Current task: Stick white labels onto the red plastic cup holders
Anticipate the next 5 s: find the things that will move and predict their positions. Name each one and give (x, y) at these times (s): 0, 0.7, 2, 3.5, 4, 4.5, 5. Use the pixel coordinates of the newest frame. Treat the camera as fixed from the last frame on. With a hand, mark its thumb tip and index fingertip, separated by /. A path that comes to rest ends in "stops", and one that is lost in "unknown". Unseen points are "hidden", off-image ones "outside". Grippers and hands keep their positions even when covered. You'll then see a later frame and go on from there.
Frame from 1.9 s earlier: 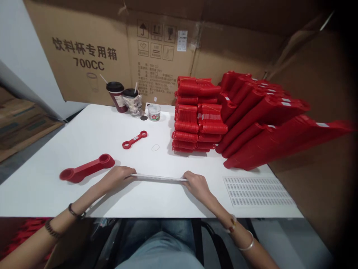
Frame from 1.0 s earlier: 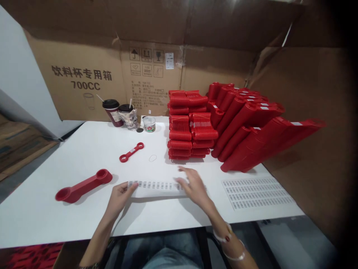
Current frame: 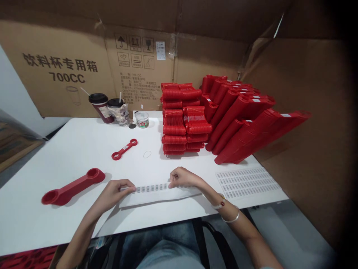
folded strip of white labels: (162, 192) (153, 189) (155, 192) (160, 192) (161, 190) (164, 188) (166, 190)
left hand: (137, 187)/(135, 192) (148, 185)/(147, 176) (160, 190)/(154, 186) (166, 192)/(157, 190) (163, 190)/(158, 189) (156, 192)/(152, 188) (160, 189)/(155, 191)
right hand: (169, 188)/(172, 185) (174, 184)/(181, 182) (178, 187)/(186, 185) unknown

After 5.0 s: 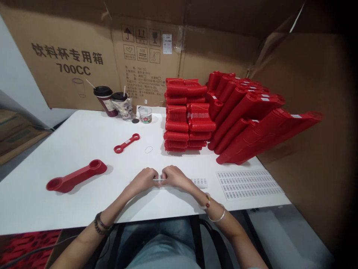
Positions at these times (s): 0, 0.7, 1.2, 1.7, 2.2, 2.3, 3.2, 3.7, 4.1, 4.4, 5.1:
folded strip of white labels: (164, 185) (164, 177) (186, 180) (184, 174) (170, 183) (169, 182) (163, 175) (172, 177) (191, 178) (191, 175) (182, 187)
left hand: (159, 184)/(154, 186) (154, 183)/(150, 184) (153, 184)/(152, 183) (152, 180)/(142, 186) (146, 180)/(134, 184) (145, 180)/(132, 183) (138, 169)/(136, 173) (149, 173)/(146, 178) (162, 178)/(153, 186) (161, 177)/(153, 183) (160, 176)/(148, 183)
right hand: (160, 185)/(165, 183) (168, 184)/(164, 176) (160, 183)/(163, 181) (162, 184)/(163, 177) (165, 184)/(167, 176) (168, 182)/(172, 176) (187, 179)/(195, 173) unknown

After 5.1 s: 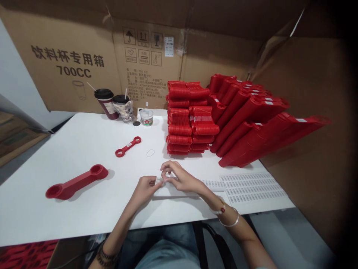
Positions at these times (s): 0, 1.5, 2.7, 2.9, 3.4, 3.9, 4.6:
folded strip of white labels: (186, 192) (185, 190) (177, 182) stops
bunch of red plastic cup holders: (77, 180) (77, 180) (70, 187) (71, 187) (116, 152) (168, 135) (164, 133)
left hand: (164, 182)/(152, 189) (164, 184)/(160, 189) (75, 186)/(73, 181) (75, 186)/(75, 184) (115, 159)/(119, 156) (155, 134)/(158, 131) (162, 131)/(158, 139)
right hand: (167, 178)/(162, 170) (168, 179)/(162, 152) (137, 161)/(152, 118) (142, 158)/(157, 116) (149, 138)/(171, 112) (181, 126)/(209, 99) (174, 128)/(194, 105)

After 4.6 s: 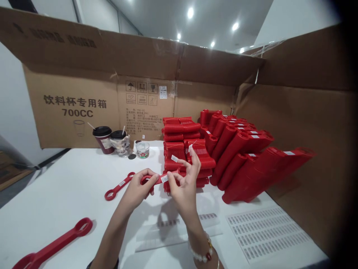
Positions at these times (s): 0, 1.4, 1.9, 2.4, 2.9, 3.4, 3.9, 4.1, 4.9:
bunch of red plastic cup holders: (161, 179) (160, 172) (165, 175) (160, 171) (158, 170) (157, 170) (156, 168) (157, 168) (159, 168)
left hand: (159, 173)/(155, 181) (152, 170)/(148, 177) (160, 176)/(156, 185) (157, 170)/(151, 179) (156, 171)/(151, 180) (155, 170)/(150, 180) (152, 169)/(146, 178) (153, 168)/(151, 175) (155, 169)/(153, 178)
right hand: (172, 172)/(189, 149) (181, 164)/(198, 150) (182, 166)/(200, 150) (169, 173)/(185, 152) (169, 173)/(180, 154) (166, 172)/(173, 155) (181, 161)/(194, 153) (185, 162)/(196, 155) (169, 169)/(181, 154)

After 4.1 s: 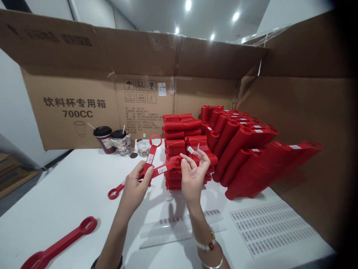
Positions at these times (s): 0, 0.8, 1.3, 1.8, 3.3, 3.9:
left hand: (153, 167)/(151, 173) (155, 168)/(154, 177) (155, 168)/(154, 177) (155, 168)/(153, 178) (156, 168)/(156, 177) (156, 170)/(154, 181)
right hand: (185, 159)/(197, 152) (169, 167)/(181, 151) (164, 169)/(175, 155) (165, 168)/(175, 156) (169, 167)/(170, 170) (168, 169)/(169, 172)

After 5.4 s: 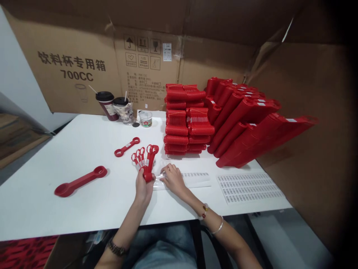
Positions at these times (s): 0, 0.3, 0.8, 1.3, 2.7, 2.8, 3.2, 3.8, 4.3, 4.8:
bunch of red plastic cup holders: (145, 162) (147, 165) (147, 165) (148, 164) (143, 168) (143, 168) (140, 161) (164, 124) (163, 120) (156, 121)
left hand: (145, 167)/(148, 166) (147, 169)/(148, 171) (147, 169)/(148, 171) (147, 169)/(148, 171) (142, 172)/(145, 173) (142, 171)/(145, 174) (140, 166)/(144, 168) (160, 135)/(157, 139) (159, 127)/(157, 135) (156, 127)/(154, 132)
right hand: (161, 178)/(161, 173) (159, 178)/(158, 176) (166, 173)/(159, 166) (168, 176)/(159, 158) (166, 180)/(164, 156) (167, 182)/(165, 157) (163, 149)/(177, 125) (193, 121)/(216, 107) (186, 119)/(216, 101) (166, 123)/(186, 101)

